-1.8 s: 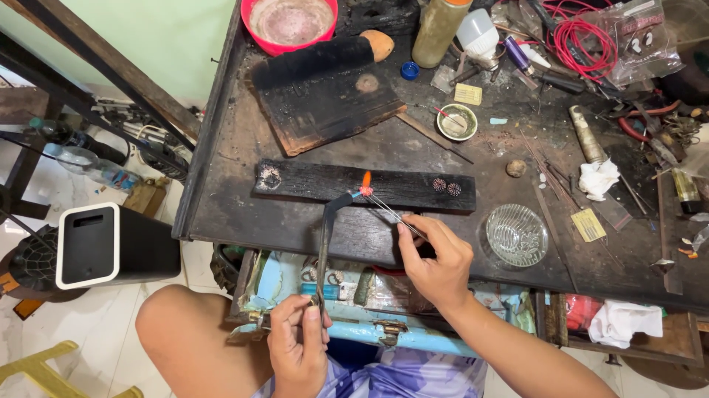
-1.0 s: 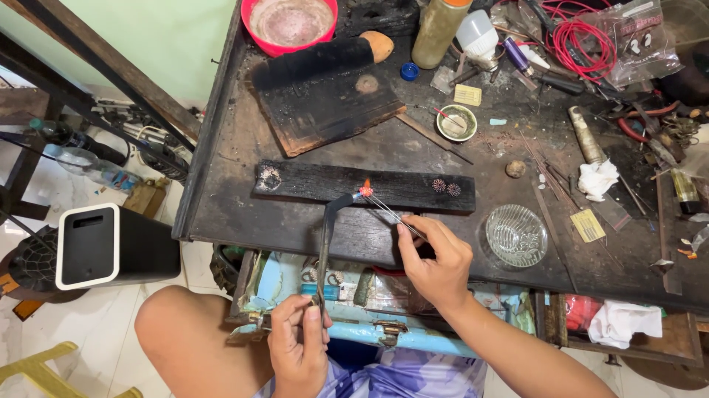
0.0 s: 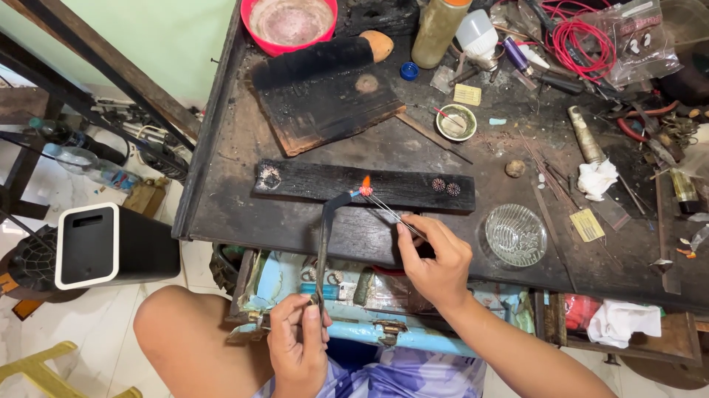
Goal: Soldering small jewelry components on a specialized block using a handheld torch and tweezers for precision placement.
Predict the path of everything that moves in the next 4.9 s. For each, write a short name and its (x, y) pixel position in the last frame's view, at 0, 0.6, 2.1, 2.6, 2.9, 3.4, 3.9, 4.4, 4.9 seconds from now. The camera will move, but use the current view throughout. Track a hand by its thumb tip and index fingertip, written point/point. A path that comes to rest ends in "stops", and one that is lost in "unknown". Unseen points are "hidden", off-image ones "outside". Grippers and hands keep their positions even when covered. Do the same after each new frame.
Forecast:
left hand: (311, 313)/(310, 299) (313, 312)/(312, 298) (309, 314)/(308, 303) (307, 316)/(307, 303) (306, 317)/(305, 304) (305, 320)/(303, 308) (307, 317)/(304, 306) (302, 324)/(300, 312) (303, 321)/(299, 310)

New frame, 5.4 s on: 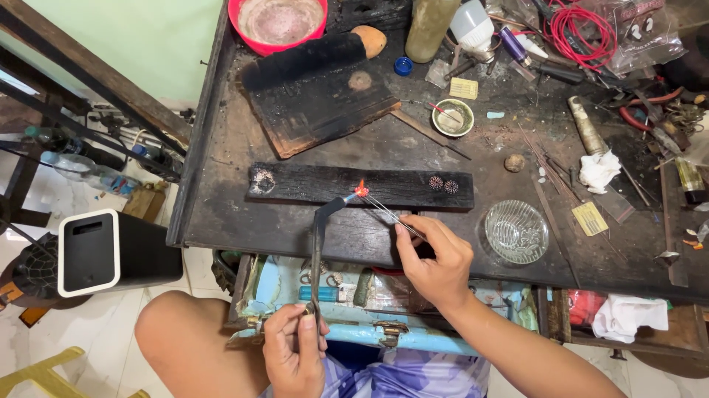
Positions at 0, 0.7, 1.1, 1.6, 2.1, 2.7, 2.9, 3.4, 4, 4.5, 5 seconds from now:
handheld gas torch with bent black nozzle: (316, 282) (319, 279) (317, 275) (311, 272) (105, 274) (167, 119) (176, 145) hidden hidden hidden hidden
metal tweezers: (395, 219) (395, 220) (395, 221) (391, 227) (385, 231) (382, 237) (386, 240) (375, 245) (370, 235) (313, 188) (324, 181)
left hand: (307, 321)/(304, 308) (311, 315)/(308, 302) (309, 310)/(308, 299) (302, 307)/(301, 296) (130, 315)/(113, 307) (153, 140)/(137, 138) (162, 149)/(173, 151) (256, 215)/(246, 202) (373, 240)/(375, 255) (300, 185)/(310, 187) (312, 181)/(319, 180)
right hand: (401, 225)/(403, 222) (403, 226)/(404, 223) (402, 227)/(403, 225) (397, 231)/(399, 229) (393, 234)/(398, 234) (387, 241)/(394, 241) (383, 247)/(396, 248) (374, 256)/(398, 267) (375, 261)/(380, 257) stops

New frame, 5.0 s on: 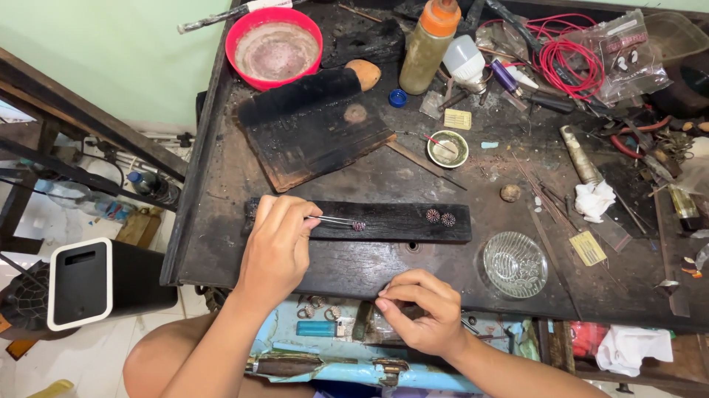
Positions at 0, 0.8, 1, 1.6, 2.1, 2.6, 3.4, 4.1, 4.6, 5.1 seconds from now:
metal tweezers: (321, 218) (324, 220) (324, 219) (325, 219) (325, 220) (324, 220) (324, 220) (338, 239) (454, 299) (511, 279)
left hand: (309, 218)/(317, 217) (303, 219)/(315, 221) (304, 219)/(316, 221) (306, 219)/(317, 219) (306, 220)/(316, 220) (305, 220)/(315, 221) (304, 220)/(314, 220) (326, 244)/(328, 237) (457, 299)/(451, 297) (512, 281)/(507, 280)
right hand: (379, 300)/(384, 296) (378, 298)/(383, 296) (378, 299)/(382, 295) (377, 298)/(382, 296) (377, 299)/(382, 295) (378, 300)/(382, 296) (378, 299)/(382, 297) (362, 354)/(374, 351) (377, 382)/(384, 376) (361, 376)/(366, 372)

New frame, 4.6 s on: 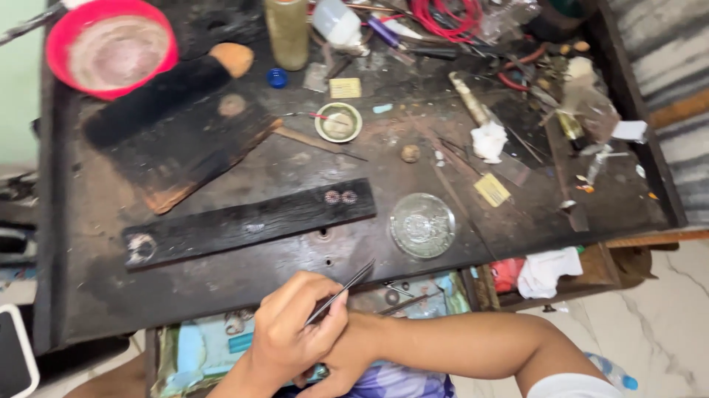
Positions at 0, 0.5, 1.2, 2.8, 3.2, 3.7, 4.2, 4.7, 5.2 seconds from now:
metal tweezers: (338, 294) (399, 251) (392, 249) (392, 247) (363, 270) (202, 284) (182, 283) stops
left hand: (341, 293)/(335, 293) (400, 253)/(395, 253) (392, 251)/(387, 249) (392, 251)/(389, 249) (363, 270)/(359, 271) (208, 275)/(206, 280) (189, 279)/(183, 279) (184, 275)/(179, 279) (185, 275)/(182, 278)
right hand: (305, 388)/(318, 376) (311, 373)/(319, 365) (342, 383)/(346, 373) outside/(295, 396) (302, 388)/(301, 366) (281, 376)/(288, 364) (249, 378)/(250, 359) (207, 335)/(201, 286) (216, 329)/(211, 277)

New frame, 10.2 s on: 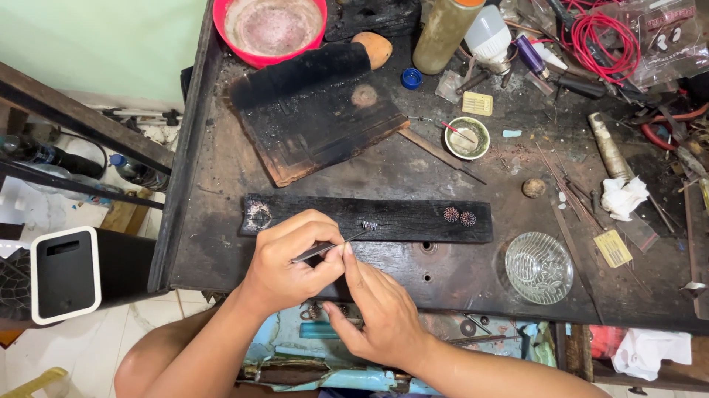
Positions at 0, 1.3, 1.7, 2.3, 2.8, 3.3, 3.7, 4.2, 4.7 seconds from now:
handheld gas torch with bent black nozzle: hidden hidden hidden hidden (72, 163) (214, 320) (369, 346) (412, 325) (400, 329)
metal tweezers: (329, 247) (342, 282) (349, 279) (342, 282) stops
blue lighter: (319, 331) (319, 331) (319, 331) (319, 331) (319, 331) (319, 331) (319, 331) (342, 334) (363, 303)
left hand: (340, 242)/(338, 246) (349, 281)/(342, 282) (345, 290)/(340, 286) (167, 163)/(169, 150) (82, 199)/(93, 193) (217, 382)/(231, 371) (325, 346)/(316, 340) (354, 347)/(342, 333) (347, 268)/(380, 299)
right hand: (328, 303)/(347, 250) (345, 317)/(354, 309) (342, 335)/(354, 333) (328, 376)/(336, 375) outside outside/(234, 346) outside/(354, 394) (395, 395)/(426, 335) (385, 397)/(410, 340)

